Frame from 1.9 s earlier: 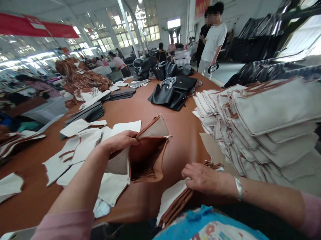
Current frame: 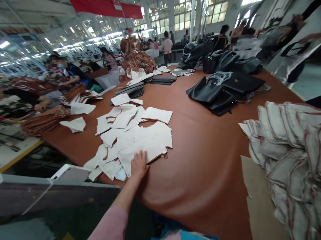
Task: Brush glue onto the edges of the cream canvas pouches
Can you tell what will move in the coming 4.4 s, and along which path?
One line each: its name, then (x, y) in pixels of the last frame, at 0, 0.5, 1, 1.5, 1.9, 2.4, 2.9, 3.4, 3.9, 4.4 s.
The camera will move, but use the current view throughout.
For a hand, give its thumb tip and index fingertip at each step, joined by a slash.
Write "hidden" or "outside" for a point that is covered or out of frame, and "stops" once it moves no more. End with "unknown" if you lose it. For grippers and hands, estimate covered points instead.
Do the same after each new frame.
cream canvas pouch with brown lining: (143, 149) (140, 152) (136, 140) (155, 133) (156, 131) (154, 132) (148, 139) (158, 116) (149, 115) (152, 108)
cream canvas pouch with brown trim: hidden hidden hidden (145, 142) (131, 139) (133, 139) (129, 128) (147, 115) (144, 118) (147, 110)
cream canvas pouch with brown trim: hidden hidden hidden hidden hidden hidden hidden (141, 135) (150, 135) (151, 133)
left hand: (150, 165)/(149, 154) (145, 159)/(147, 162) (134, 145)/(133, 146) (142, 148)/(143, 149) (145, 142)/(143, 141) (126, 146)/(126, 147) (136, 133)/(135, 134) (143, 145)/(141, 142) (140, 141)/(133, 141) (140, 142)/(137, 143)

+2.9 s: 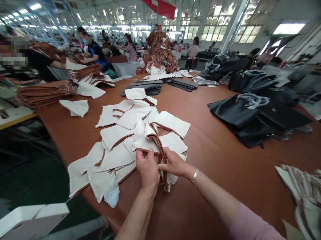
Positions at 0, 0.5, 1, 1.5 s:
cream canvas pouch with brown lining: (164, 159) (186, 131) (165, 121) (172, 115)
cream canvas pouch with brown trim: (144, 139) (170, 125) (158, 123) (166, 115)
cream canvas pouch with brown trim: hidden (155, 148) (162, 148) (164, 146)
left hand: (153, 149)/(150, 148) (155, 163)/(152, 159) (149, 153)/(140, 149) (148, 154)/(143, 152)
right hand: (157, 166)/(157, 151) (184, 130)/(185, 130) (166, 127)/(169, 122) (176, 119)/(176, 116)

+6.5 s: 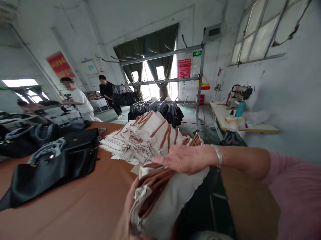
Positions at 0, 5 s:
left hand: (142, 198)/(137, 182) (174, 130)/(168, 125)

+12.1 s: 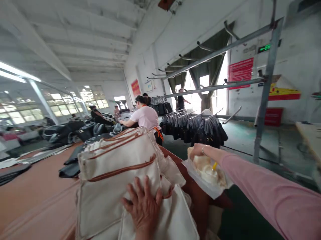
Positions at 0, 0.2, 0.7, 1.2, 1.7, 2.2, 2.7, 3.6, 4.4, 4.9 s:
glue container on paper: (207, 172) (195, 177) (196, 175) stops
yellow glue brush: (215, 167) (200, 173) (201, 171) (203, 169) (203, 169) (203, 169) (204, 168) (212, 175) (212, 178) (220, 163)
cream canvas pouch with brown zipper: hidden hidden hidden hidden (168, 233) (187, 239) outside outside hidden hidden
right hand: (193, 159)/(195, 154) (182, 165)/(184, 156) unknown

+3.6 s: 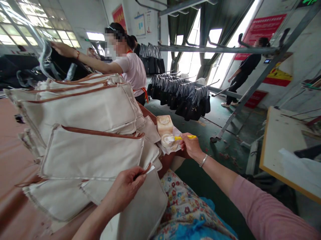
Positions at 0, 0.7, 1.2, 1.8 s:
yellow glue brush: (184, 138) (182, 140) (194, 128) (176, 140)
right hand: (182, 134)/(182, 138) (178, 144)/(178, 144) (193, 129)/(193, 132) (170, 135)/(174, 138)

